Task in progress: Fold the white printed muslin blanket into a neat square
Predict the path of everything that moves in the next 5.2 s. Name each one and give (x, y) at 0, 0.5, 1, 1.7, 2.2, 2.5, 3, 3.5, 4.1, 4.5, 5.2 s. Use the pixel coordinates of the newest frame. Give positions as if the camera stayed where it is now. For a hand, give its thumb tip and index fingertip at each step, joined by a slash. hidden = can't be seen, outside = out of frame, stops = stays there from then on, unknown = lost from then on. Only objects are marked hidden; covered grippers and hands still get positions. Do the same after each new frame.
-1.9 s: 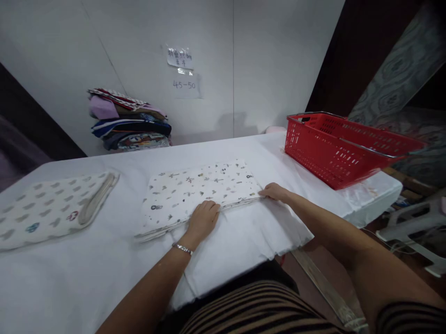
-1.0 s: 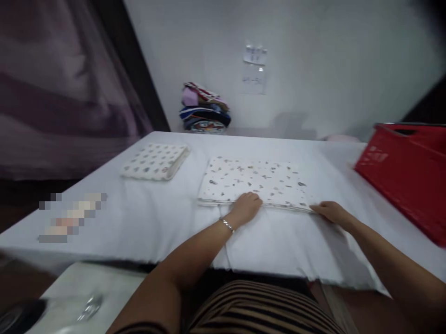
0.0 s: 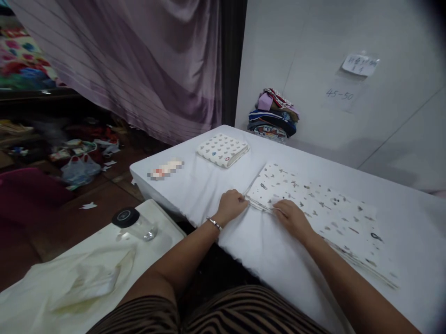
left hand: (247, 202)/(244, 203) (246, 199)/(245, 201) (247, 195)/(248, 197) (249, 194)/(244, 197) (250, 192)/(248, 192) (252, 191)/(250, 194) (251, 190)/(252, 195) (248, 193)/(248, 196) (246, 194)/(245, 190) (250, 194)/(245, 191) (246, 195)/(242, 190)
right hand: (276, 209)/(272, 209) (252, 199)/(250, 199) (253, 196)/(251, 198) (257, 191)/(255, 191) (256, 191)/(255, 191) (256, 190)/(255, 191) (257, 191)/(255, 193) (253, 196)/(251, 196) (252, 199)/(248, 199) (250, 204)/(248, 200) (357, 266)/(350, 249)

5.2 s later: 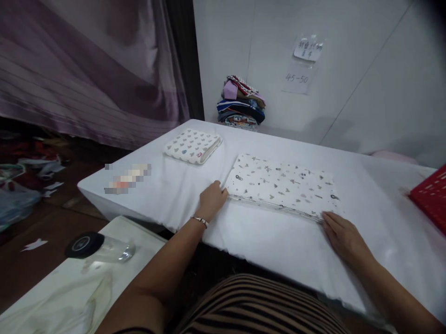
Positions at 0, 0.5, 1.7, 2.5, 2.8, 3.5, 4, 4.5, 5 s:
left hand: (224, 189)/(220, 185) (250, 198)/(252, 199) (243, 200)/(247, 199) (232, 178)/(224, 176) (231, 182)/(224, 177) (241, 175)/(235, 165) (249, 173)/(245, 165) (262, 165)/(257, 156) (261, 163)/(257, 157)
right hand: (324, 226)/(318, 214) (289, 208)/(282, 205) (326, 222)/(318, 216) (334, 211)/(341, 220) (335, 211)/(338, 214) (326, 201)/(327, 192) (307, 185)/(313, 179) (290, 173)/(293, 166) (266, 166)/(268, 160)

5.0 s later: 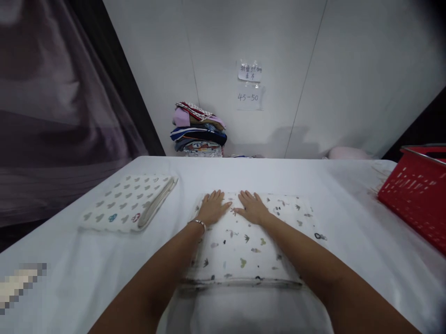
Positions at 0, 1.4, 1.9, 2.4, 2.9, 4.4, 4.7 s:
white printed muslin blanket: (252, 234) (252, 234) (253, 236) (249, 231) (248, 234) (248, 248) (254, 262)
left hand: (229, 203)/(224, 193) (224, 240)/(221, 220) (237, 268)/(235, 250) (238, 270)/(236, 251) (238, 274)/(237, 254) (239, 278)/(238, 257) (237, 278)/(236, 257)
right hand: (234, 208)/(237, 195) (341, 241)/(339, 229) (343, 262)/(343, 269) (322, 245)/(324, 246) (322, 239)/(324, 243) (334, 250)/(340, 241) (348, 259)/(346, 247)

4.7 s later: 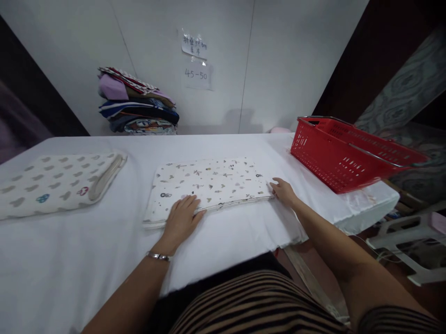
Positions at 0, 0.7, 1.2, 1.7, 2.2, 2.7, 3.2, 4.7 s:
right hand: (271, 184)/(271, 180) (269, 189)/(269, 184) (263, 198)/(259, 197) (252, 200)/(247, 198) (251, 199)/(246, 197) (249, 199)/(245, 199) (249, 198)/(247, 200) (250, 200)/(247, 202)

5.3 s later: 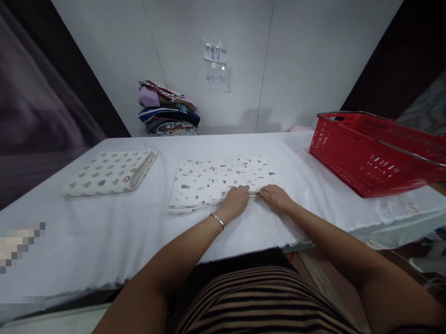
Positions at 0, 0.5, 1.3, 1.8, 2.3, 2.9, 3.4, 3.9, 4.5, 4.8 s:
left hand: (246, 196)/(246, 198) (245, 200)/(246, 202) (249, 201)/(248, 199) (250, 196)/(247, 201) (248, 195)/(247, 198) (229, 205)/(232, 204) (160, 214)/(161, 213) (169, 213)/(169, 218) (167, 214)/(169, 217) (168, 219)/(169, 221)
right hand: (262, 196)/(260, 197) (262, 198)/(260, 200) (263, 198)/(257, 196) (260, 197)/(258, 199) (261, 195)/(259, 198) (264, 201)/(258, 199) (247, 198)/(245, 198) (177, 211)/(181, 212) (177, 212)/(180, 214) (177, 216)/(178, 214)

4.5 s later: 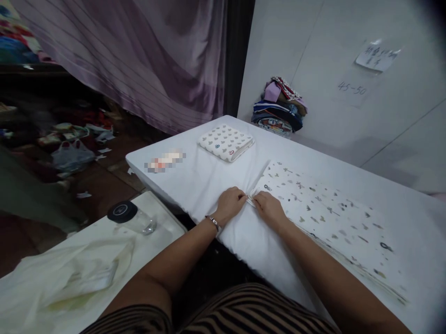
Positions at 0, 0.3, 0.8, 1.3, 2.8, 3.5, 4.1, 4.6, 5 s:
right hand: (254, 200)/(253, 203) (252, 203)/(252, 202) (254, 199)/(253, 202) (253, 202)/(253, 202) (253, 200)/(253, 200) (254, 199)/(255, 199) (252, 202)/(251, 201) (267, 214)/(262, 209) (323, 245)/(314, 235)

